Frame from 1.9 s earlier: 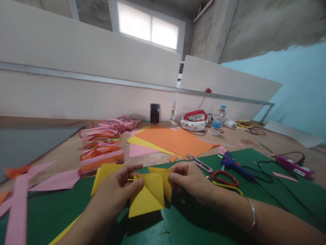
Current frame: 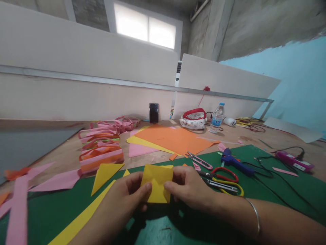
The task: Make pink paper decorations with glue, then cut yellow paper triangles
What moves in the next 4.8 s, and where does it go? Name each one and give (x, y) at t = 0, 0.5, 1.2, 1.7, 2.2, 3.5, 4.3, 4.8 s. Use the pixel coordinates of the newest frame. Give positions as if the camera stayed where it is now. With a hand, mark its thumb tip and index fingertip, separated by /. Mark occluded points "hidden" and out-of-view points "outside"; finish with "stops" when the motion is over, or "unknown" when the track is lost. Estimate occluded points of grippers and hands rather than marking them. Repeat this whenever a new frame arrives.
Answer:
folded yellow paper square: (157, 184) (158, 190) (157, 181) (159, 186) (160, 186) (165, 198) (154, 176) (160, 191)
left hand: (158, 183)/(157, 184) (164, 187)/(165, 185) (160, 183)/(162, 184) (163, 188)/(165, 197) (162, 187)/(167, 197) (169, 197)/(164, 218) (154, 181)/(152, 196) unknown
right hand: (165, 185)/(166, 187) (167, 179)/(166, 179) (167, 183)/(167, 189) (167, 187)/(171, 195) (167, 185)/(175, 193) (164, 185)/(165, 194) (174, 170)/(165, 165) (165, 189)/(163, 181)

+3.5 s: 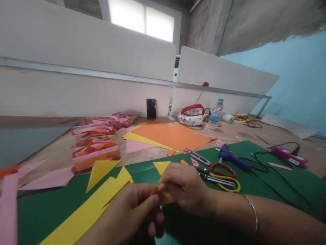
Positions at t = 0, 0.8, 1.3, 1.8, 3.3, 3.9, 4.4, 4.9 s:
folded yellow paper square: (162, 195) (151, 173) (157, 188) (158, 188) (155, 219) (159, 189) (157, 188) (154, 191)
left hand: (166, 194)/(161, 215) (151, 178)/(148, 193) unknown
right hand: (161, 182)/(162, 191) (171, 167)/(162, 162) (162, 186)/(159, 178) (173, 177)/(166, 182) (160, 232)/(177, 219) (163, 201)/(167, 201) (160, 199)/(173, 194) (162, 191)/(162, 186)

